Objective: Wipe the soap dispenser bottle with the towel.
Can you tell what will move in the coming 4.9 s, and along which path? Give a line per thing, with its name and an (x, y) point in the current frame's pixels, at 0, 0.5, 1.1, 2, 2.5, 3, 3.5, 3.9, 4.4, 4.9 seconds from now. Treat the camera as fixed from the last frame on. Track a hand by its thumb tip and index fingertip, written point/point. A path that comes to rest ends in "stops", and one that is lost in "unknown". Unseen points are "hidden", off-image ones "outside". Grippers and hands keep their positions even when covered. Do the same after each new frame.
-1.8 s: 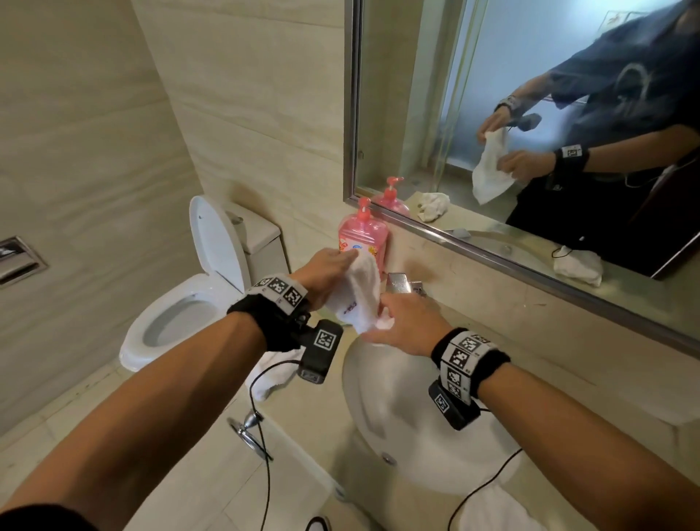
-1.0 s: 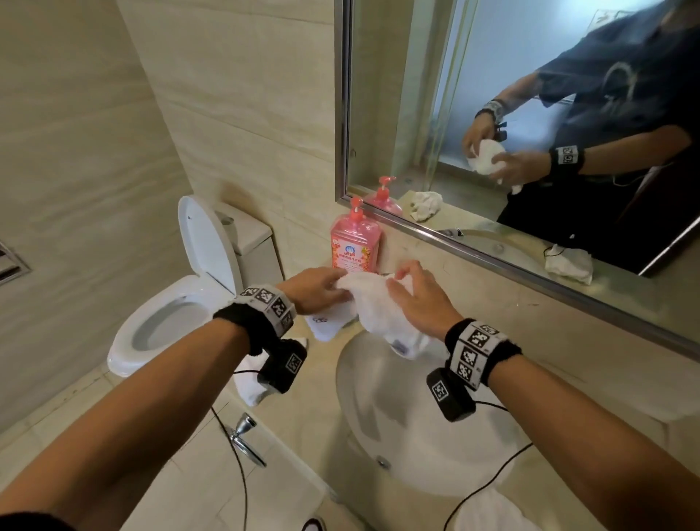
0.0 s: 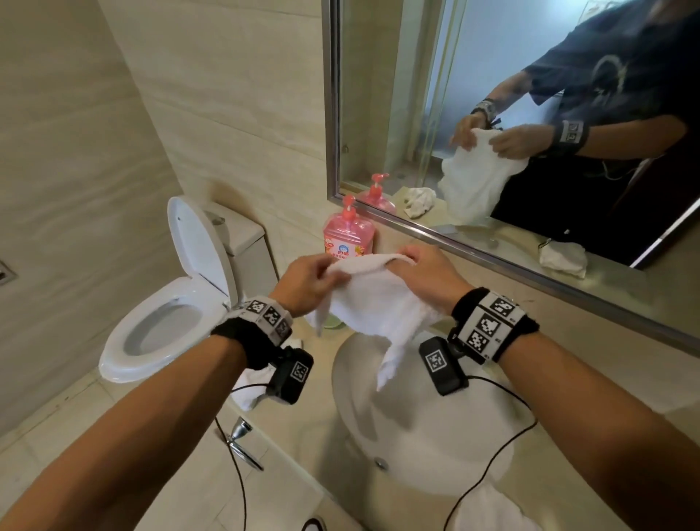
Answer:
white towel: (374, 301) (367, 329) (359, 328) (359, 315) (356, 289) (363, 292) (359, 306) (352, 265) (348, 279) (361, 328)
left hand: (346, 271)/(345, 277) (377, 257)/(381, 265) (333, 310)/(332, 304) (374, 302)/(367, 290) (343, 244)/(337, 270) (372, 239)/(382, 260) (323, 297)/(324, 292) (341, 237)/(343, 273) (347, 239)/(355, 266) (352, 321)/(342, 320)
right hand: (388, 260)/(390, 272) (386, 242)/(373, 273) (381, 309)/(385, 293) (364, 249)/(367, 275) (386, 257)/(383, 259) (375, 228)/(368, 243) (386, 310)/(392, 301) (359, 254)/(363, 252) (351, 250)/(357, 252) (367, 335)/(375, 335)

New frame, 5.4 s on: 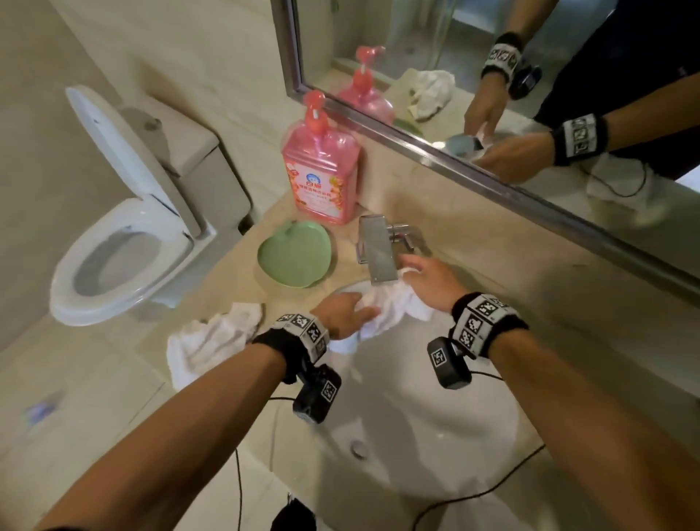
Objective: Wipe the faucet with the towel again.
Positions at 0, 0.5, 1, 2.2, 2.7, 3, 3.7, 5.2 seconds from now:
white towel: (385, 305) (394, 297) (359, 310) (368, 314) (383, 316) (391, 309) (375, 321) (390, 309)
left hand: (352, 291)/(354, 326) (390, 292)/(384, 290) (357, 291)/(353, 307) (366, 283)/(360, 289) (381, 280)/(381, 281) (378, 285)/(377, 293) (362, 288)/(361, 304) (382, 285)/(380, 290)
right hand: (406, 271)/(394, 255) (416, 263)/(406, 242) (379, 304)/(370, 303) (369, 293)/(369, 291) (387, 286)/(389, 298) (398, 277)/(405, 294) (367, 300)/(372, 299) (393, 282)/(389, 290)

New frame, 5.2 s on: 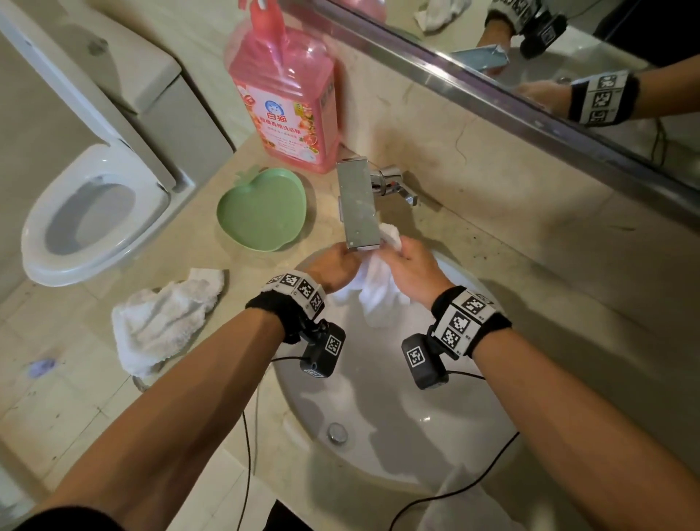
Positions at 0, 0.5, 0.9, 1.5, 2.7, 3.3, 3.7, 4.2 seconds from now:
white towel: (375, 278) (365, 282) (370, 278) (379, 274) (382, 275) (360, 285) (379, 267) (389, 264)
left hand: (366, 249)/(366, 254) (363, 248)/(365, 254) (350, 255)/(353, 264) (369, 255)/(374, 254) (371, 260)/(373, 260) (352, 242)/(360, 239) (354, 256)/(357, 265) (364, 262)/(370, 251)
right hand: (378, 246)/(373, 256) (363, 274)/(363, 255) (382, 236)/(381, 238) (383, 250)/(389, 252) (386, 234)/(391, 224) (360, 266)/(354, 259) (388, 227)/(385, 239) (392, 230)/(390, 230)

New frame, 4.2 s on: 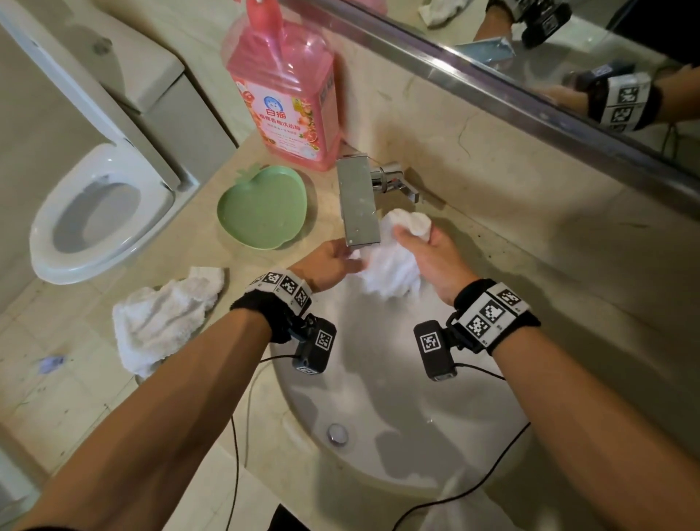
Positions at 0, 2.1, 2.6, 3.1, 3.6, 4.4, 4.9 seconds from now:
white towel: (390, 263) (399, 271) (396, 271) (369, 275) (345, 276) (366, 274) (362, 277)
left hand: (365, 260)/(372, 249) (382, 248)/(384, 237) (373, 244)/(381, 245) (342, 224)/(334, 258) (324, 254)/(329, 261) (361, 252)/(360, 250) (356, 241)/(358, 255)
right hand: (394, 228)/(392, 227) (416, 239)/(416, 252) (415, 239)/(419, 257) (400, 257)/(411, 250) (364, 254)/(362, 244) (391, 279)/(404, 282) (364, 258)/(378, 272)

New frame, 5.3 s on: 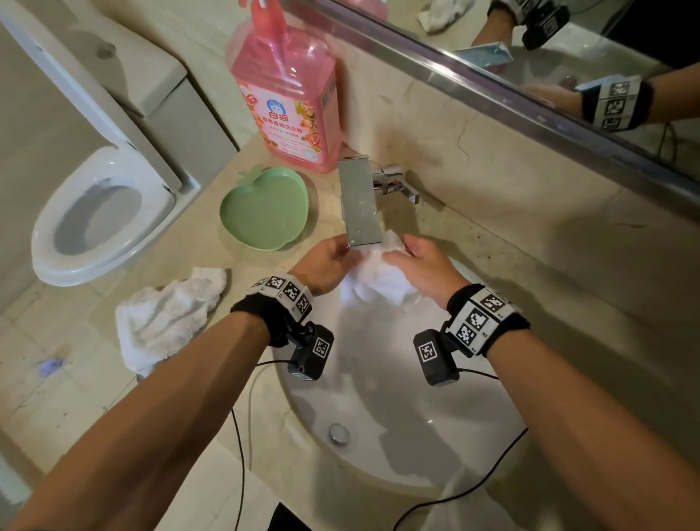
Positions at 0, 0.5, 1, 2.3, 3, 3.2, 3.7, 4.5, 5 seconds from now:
white towel: (376, 274) (372, 273) (366, 269) (355, 279) (357, 295) (360, 295) (353, 285) (385, 284) (359, 280)
left hand: (363, 249)/(373, 243) (357, 271)/(364, 254) (362, 246)/(371, 243) (311, 228)/(313, 241) (359, 275)/(351, 274) (364, 274)/(353, 270) (334, 274)/(330, 262) (373, 253)/(366, 254) (346, 238)/(347, 259)
right hand: (381, 254)/(386, 255) (377, 227)/(371, 237) (358, 274)/(364, 248) (391, 253)/(411, 269) (357, 279)/(353, 261) (368, 290)/(360, 261) (389, 251)/(361, 251) (411, 258)/(404, 263) (373, 259)/(370, 258)

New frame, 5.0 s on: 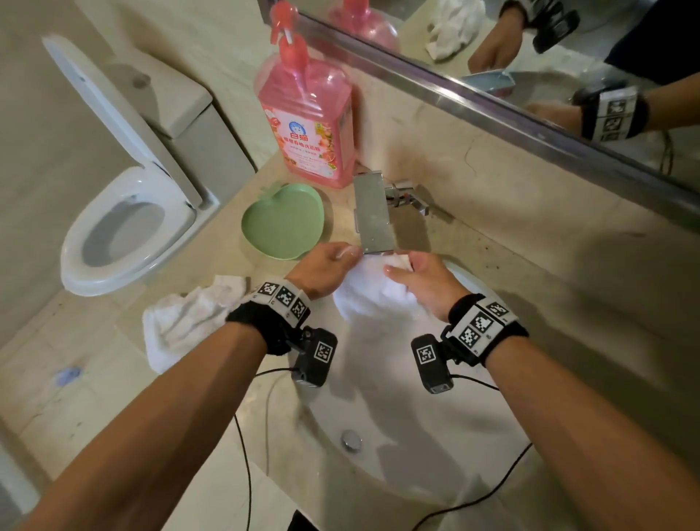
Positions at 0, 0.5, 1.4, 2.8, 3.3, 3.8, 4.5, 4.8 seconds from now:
white towel: (372, 287) (355, 288) (351, 282) (349, 281) (367, 285) (388, 283) (373, 287) (370, 289)
left hand: (360, 247)/(360, 267) (341, 246)/(336, 269) (328, 241)/(332, 259) (325, 234)/(328, 261) (364, 256)/(342, 250) (364, 246)/(369, 245) (356, 269)/(337, 258) (355, 291)/(347, 266)
right hand: (385, 267)/(382, 267) (359, 260)/(359, 269) (366, 255)/(368, 265) (368, 267)/(364, 261) (388, 255)/(387, 265) (400, 267)/(409, 267) (391, 253)/(397, 264) (383, 288)/(385, 273)

